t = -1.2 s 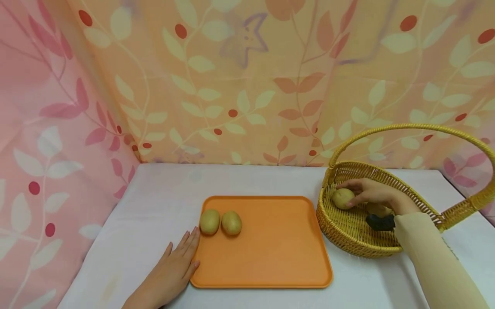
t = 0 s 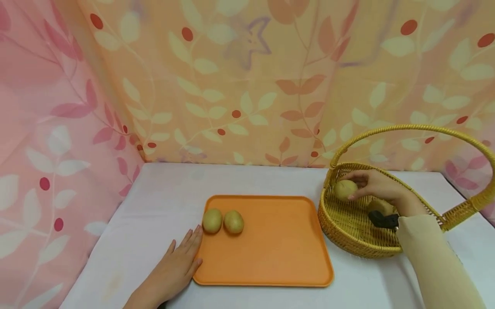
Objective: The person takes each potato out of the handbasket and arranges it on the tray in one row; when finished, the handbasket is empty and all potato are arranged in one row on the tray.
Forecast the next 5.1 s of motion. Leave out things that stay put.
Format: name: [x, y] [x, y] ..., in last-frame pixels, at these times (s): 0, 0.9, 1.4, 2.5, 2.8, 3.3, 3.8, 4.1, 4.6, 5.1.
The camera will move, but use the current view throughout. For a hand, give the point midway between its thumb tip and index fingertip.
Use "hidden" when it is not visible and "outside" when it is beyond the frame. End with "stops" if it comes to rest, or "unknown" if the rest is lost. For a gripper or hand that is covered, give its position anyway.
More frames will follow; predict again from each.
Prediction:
yellow-brown potato: [346, 190] [349, 173] [296, 197] [263, 221] [264, 221] [256, 222] [250, 225] stops
right hand: [344, 189] [349, 171] [295, 196] [261, 220] [263, 220] [256, 220] [252, 221] [252, 220] [255, 218] [269, 209]

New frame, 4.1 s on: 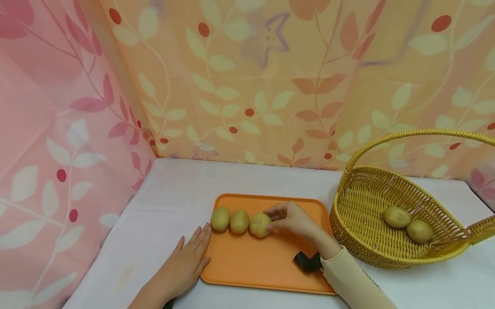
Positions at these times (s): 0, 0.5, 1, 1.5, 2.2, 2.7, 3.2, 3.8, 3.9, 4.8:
yellow-brown potato: [397, 217] [397, 217] [397, 217] [397, 217] [397, 217] [397, 217] [397, 217] [397, 217] [397, 217] [386, 229]
right hand: [262, 222] [265, 219] [281, 211] [314, 209] [373, 211] [400, 210] [399, 211] [407, 208] [405, 210] [385, 226]

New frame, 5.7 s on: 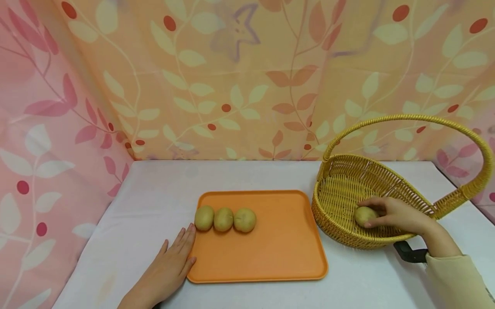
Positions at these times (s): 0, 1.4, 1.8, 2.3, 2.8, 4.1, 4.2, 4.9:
yellow-brown potato: [366, 216] [372, 200] [363, 200] [344, 201] [323, 204] [276, 222] [275, 222] [271, 223]
right hand: [361, 216] [371, 198] [362, 200] [342, 202] [321, 204] [271, 222] [270, 223] [266, 224]

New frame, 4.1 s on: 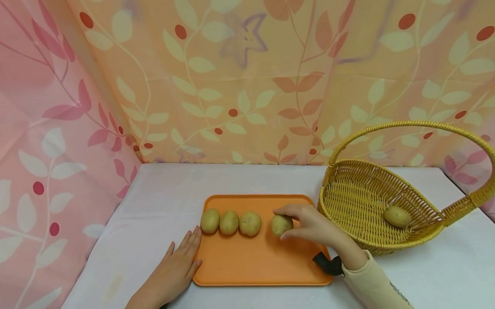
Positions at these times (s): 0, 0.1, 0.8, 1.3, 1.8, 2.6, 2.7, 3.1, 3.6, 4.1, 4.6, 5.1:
right hand: [276, 226] [275, 227] [271, 228] [272, 223] [272, 224] [272, 221] [272, 221] [273, 222] [274, 221] [274, 215] [277, 209] [294, 205]

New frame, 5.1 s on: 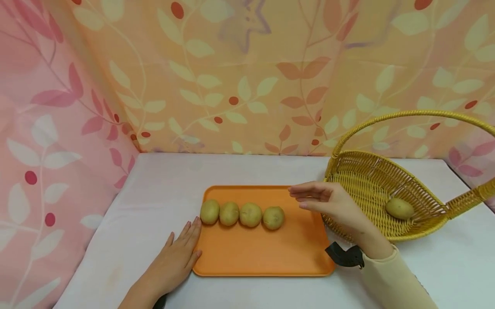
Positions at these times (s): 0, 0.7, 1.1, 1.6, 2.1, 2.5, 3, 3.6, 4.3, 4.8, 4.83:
yellow-brown potato: [400, 209] [400, 209] [400, 209] [400, 209] [400, 209] [393, 211] [386, 215] [385, 209] [370, 208] [348, 205] [347, 205]
right hand: [296, 198] [356, 197] [384, 192] [399, 194] [397, 194] [393, 202] [381, 214] [382, 208] [365, 206] [345, 203] [343, 203]

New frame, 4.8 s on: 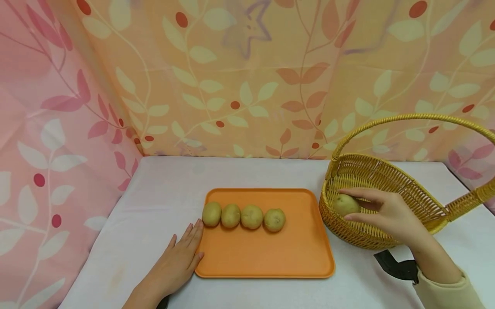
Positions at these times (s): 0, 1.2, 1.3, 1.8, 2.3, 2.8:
yellow-brown potato: [346, 205] [299, 220] [298, 222] [296, 224] [296, 221] [295, 218]
right hand: [343, 205] [294, 220] [293, 221] [291, 221] [293, 220] [295, 215]

